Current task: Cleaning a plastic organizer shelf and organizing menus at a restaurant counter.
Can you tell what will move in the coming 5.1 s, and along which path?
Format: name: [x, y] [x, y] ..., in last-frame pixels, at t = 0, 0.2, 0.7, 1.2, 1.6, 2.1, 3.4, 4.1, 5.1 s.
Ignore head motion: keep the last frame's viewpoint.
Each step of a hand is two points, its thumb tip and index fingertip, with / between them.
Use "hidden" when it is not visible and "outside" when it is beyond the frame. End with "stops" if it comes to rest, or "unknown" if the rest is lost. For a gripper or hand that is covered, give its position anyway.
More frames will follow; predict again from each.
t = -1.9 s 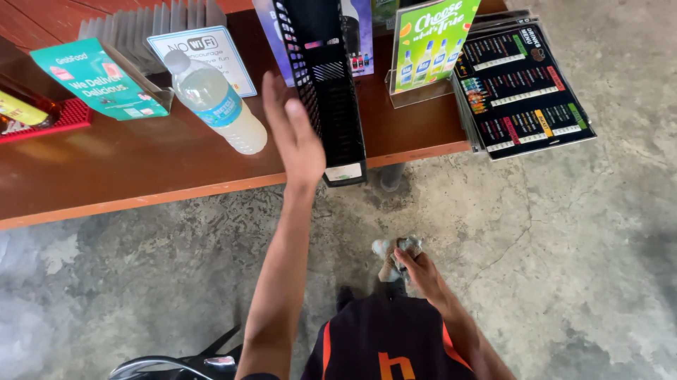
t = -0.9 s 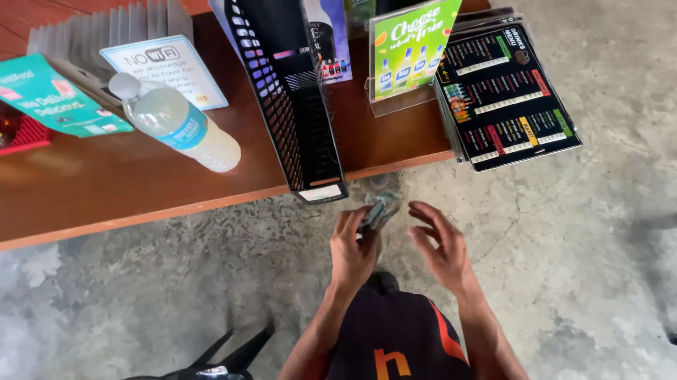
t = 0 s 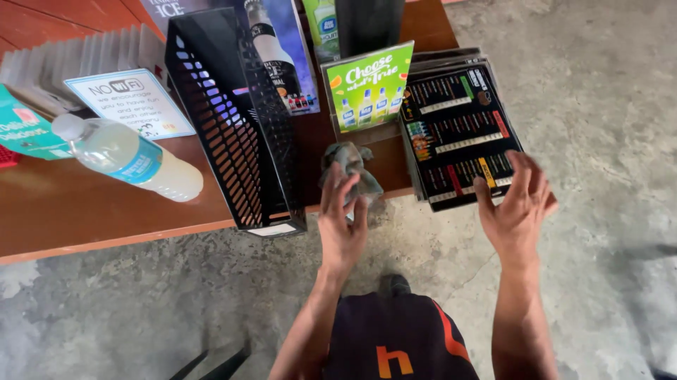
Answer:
black laminated drinks and food menu: [460, 134] [460, 134] [459, 154] [487, 155] [478, 136] [395, 117] [217, 119] [254, 101] [240, 123]
left hand: [363, 199]/[351, 173] [377, 206]/[377, 190] [407, 214]/[412, 205] [401, 222]/[405, 207] [408, 264]/[386, 201] [380, 295]/[317, 207] [238, 210]/[190, 166] [252, 196]/[222, 163] [257, 198]/[222, 160]
right hand: [479, 182]/[504, 160] [492, 182]/[536, 159] [489, 205]/[521, 202] [482, 222]/[480, 217] [427, 251]/[440, 236] [343, 255]/[350, 235] [264, 255]/[254, 222] [237, 190]/[240, 156] [233, 204]/[245, 161]

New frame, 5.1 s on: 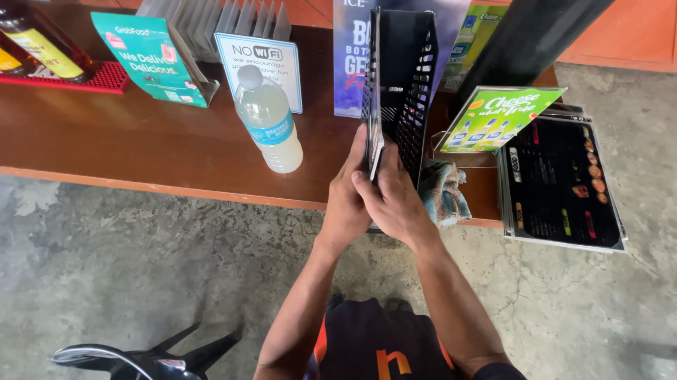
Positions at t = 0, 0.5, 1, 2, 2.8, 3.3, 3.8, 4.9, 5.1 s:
black laminated drinks and food menu: [376, 100] [364, 99] [356, 101] stops
curled black laminated food menu: [560, 182] [560, 182] [560, 182] [560, 182] [570, 168] [577, 178] [574, 179] [564, 182] [567, 183]
left hand: [379, 175]/[362, 129] [371, 176]/[345, 125] [470, 233]/[482, 218] [521, 221]/[525, 215] [523, 209]/[532, 200] [533, 241]/[545, 219] [524, 224]/[529, 219] [519, 226]/[518, 223] [519, 232]/[520, 223]
right hand: [355, 174]/[374, 137] [361, 194]/[392, 137] [502, 201]/[535, 171] [602, 227]/[626, 230] [586, 212]/[589, 201] [600, 230]/[599, 213] [620, 240]/outside [578, 241]/[588, 251] [576, 241]/[579, 233]

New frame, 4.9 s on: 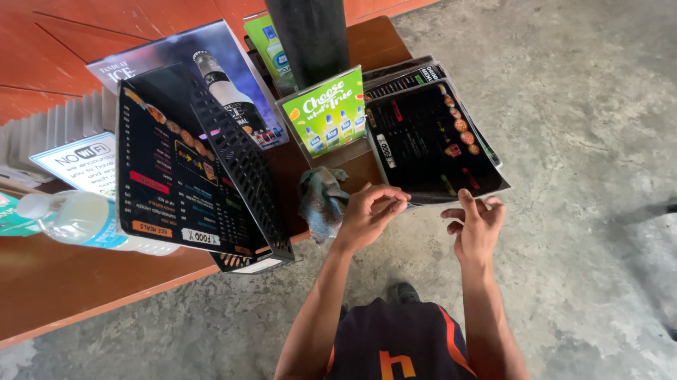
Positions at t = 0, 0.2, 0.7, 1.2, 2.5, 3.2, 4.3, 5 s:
curled black laminated food menu: [432, 144] [433, 144] [457, 119] [419, 145] [471, 143] [334, 152] [209, 141] [182, 173]
left hand: [404, 205]/[405, 202] [406, 211]/[405, 201] [410, 207]/[404, 170] [421, 185]/[417, 127] [391, 289]/[405, 221] [298, 286]/[257, 261] [257, 235]/[195, 201] [246, 266]/[181, 253]
right hand: [465, 193]/[480, 195] [462, 193]/[465, 183] [465, 204]/[463, 192] [438, 223]/[441, 201] [456, 220]/[432, 180] [337, 270]/[289, 201] [225, 227]/[216, 186] [199, 243]/[193, 197]

